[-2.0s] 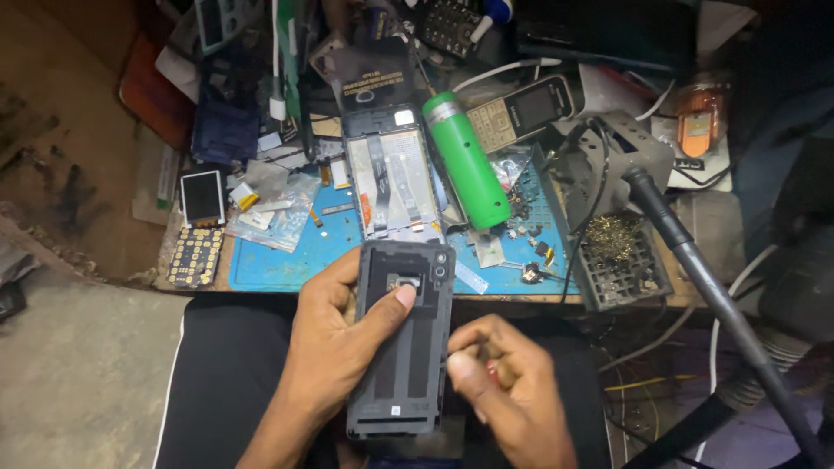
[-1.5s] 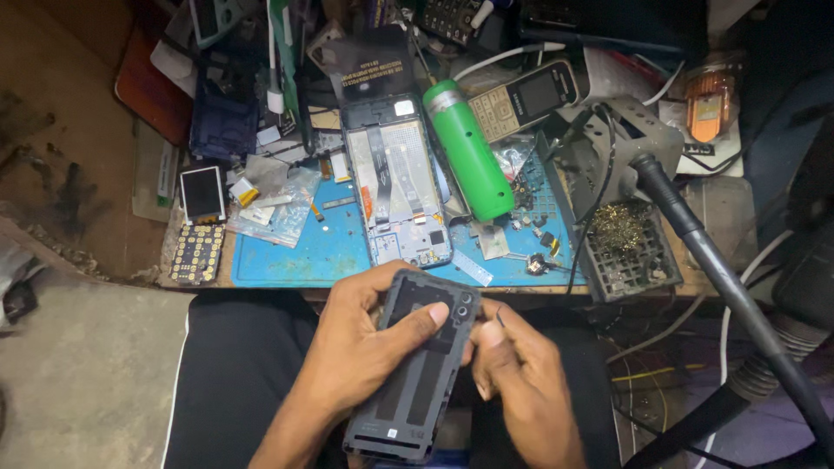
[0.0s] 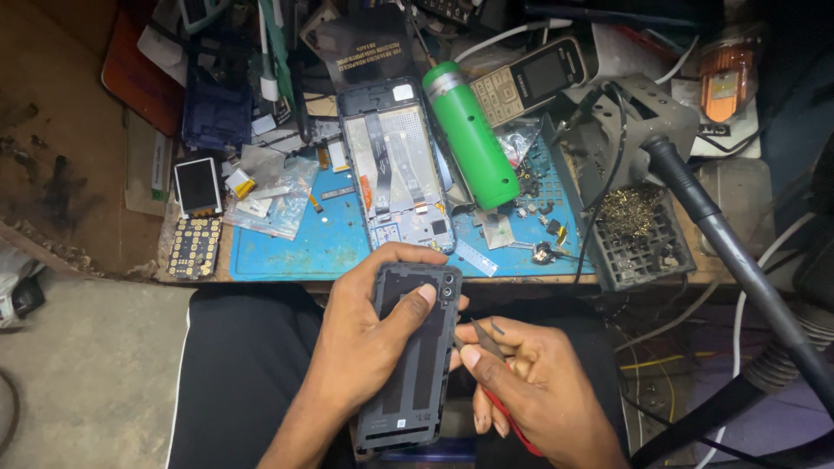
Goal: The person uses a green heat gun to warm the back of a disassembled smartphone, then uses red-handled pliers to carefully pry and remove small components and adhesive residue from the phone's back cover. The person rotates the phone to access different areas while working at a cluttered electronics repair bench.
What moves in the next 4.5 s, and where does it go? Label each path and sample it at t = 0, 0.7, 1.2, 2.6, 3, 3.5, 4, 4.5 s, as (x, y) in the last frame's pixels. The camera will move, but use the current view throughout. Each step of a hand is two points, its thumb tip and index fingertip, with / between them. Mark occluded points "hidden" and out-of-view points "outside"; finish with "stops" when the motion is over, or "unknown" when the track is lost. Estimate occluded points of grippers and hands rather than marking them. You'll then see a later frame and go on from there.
dark grey phone back cover: (409, 357) (421, 369) (431, 370) (435, 370) (436, 372) (432, 356) (466, 392) (462, 401)
red-handled snips: (500, 388) (499, 384) (498, 384) (505, 383) (502, 383) (516, 354) (545, 372) (534, 371)
left hand: (433, 291)/(440, 267) (440, 296)/(447, 275) (450, 300)/(457, 280) (450, 298)/(456, 277) (450, 299)/(456, 278) (442, 287)/(440, 257) (448, 336)/(448, 323) (434, 337)/(437, 332)
right hand: (473, 352)/(455, 335) (476, 334)/(460, 328) (481, 324)/(470, 340) (484, 331)/(470, 337) (486, 328)/(468, 332) (464, 343)/(469, 334) (489, 356)/(491, 344) (488, 370)/(486, 354)

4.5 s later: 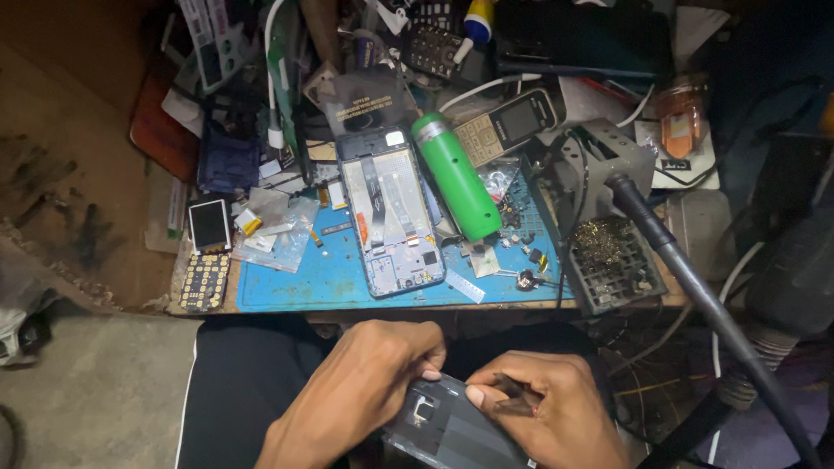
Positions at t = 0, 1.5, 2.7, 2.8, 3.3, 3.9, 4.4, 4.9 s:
dark grey phone back cover: (450, 427) (456, 433) (462, 393) (465, 379) (475, 318) (464, 334) (407, 321) (405, 321)
red-handled snips: (516, 396) (506, 385) (544, 363) (551, 344) (577, 295) (558, 309) (513, 348) (502, 352)
left hand: (421, 366)/(424, 361) (457, 355)/(447, 356) (401, 286)/(390, 266) (400, 279)/(393, 256) (413, 236)/(397, 199) (423, 288)/(420, 218) (408, 253)/(440, 228) (409, 256)/(439, 226)
right hand: (473, 397)/(471, 382) (458, 385)/(465, 394) (497, 342)/(489, 347) (503, 328)/(494, 331) (525, 255)/(518, 258) (512, 278)/(508, 274) (531, 288)/(523, 278) (513, 277)/(472, 288)

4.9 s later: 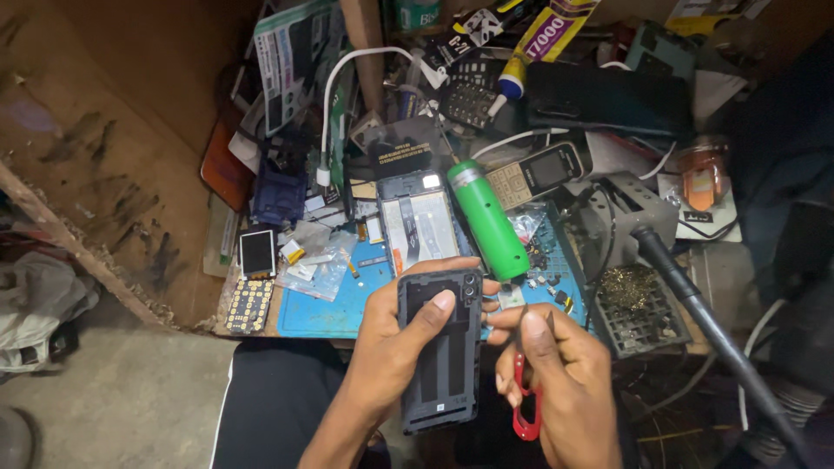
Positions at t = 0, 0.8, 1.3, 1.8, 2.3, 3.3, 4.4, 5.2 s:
dark grey phone back cover: (440, 350) (435, 365) (441, 377) (433, 381) (434, 381) (429, 374) (434, 381) (430, 387)
red-handled snips: (525, 384) (510, 376) (494, 383) (500, 366) (500, 369) (514, 366) (514, 361) (499, 364)
left hand: (449, 291)/(471, 266) (459, 314)/(475, 284) (469, 326)/(479, 299) (456, 321)/(466, 290) (463, 322)/(471, 290) (444, 303)/(457, 299) (456, 319)/(458, 308) (456, 328)/(461, 325)
right hand: (537, 315)/(496, 323) (497, 335)/(512, 305) (485, 346)/(494, 316) unknown

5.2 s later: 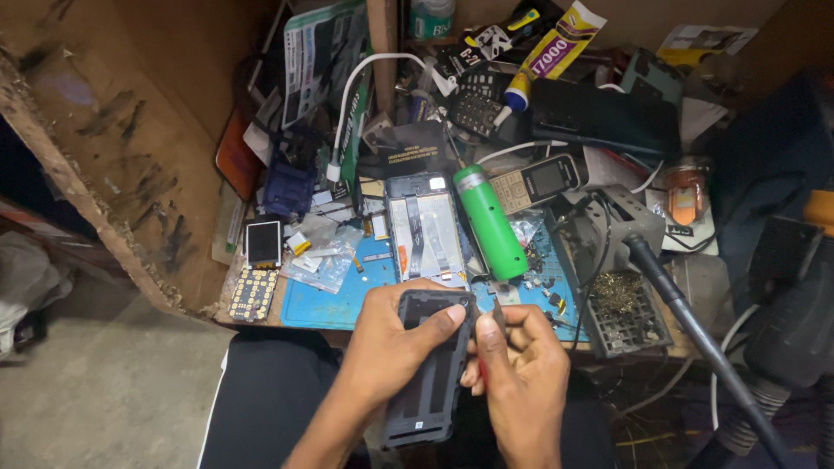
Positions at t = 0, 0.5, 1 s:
dark grey phone back cover: (429, 369) (435, 377) (414, 355)
left hand: (456, 314)/(460, 313) (461, 318)/(469, 313) (424, 287)/(433, 281)
right hand: (483, 321)/(484, 323) (483, 326)/(493, 305) (502, 275)/(530, 232)

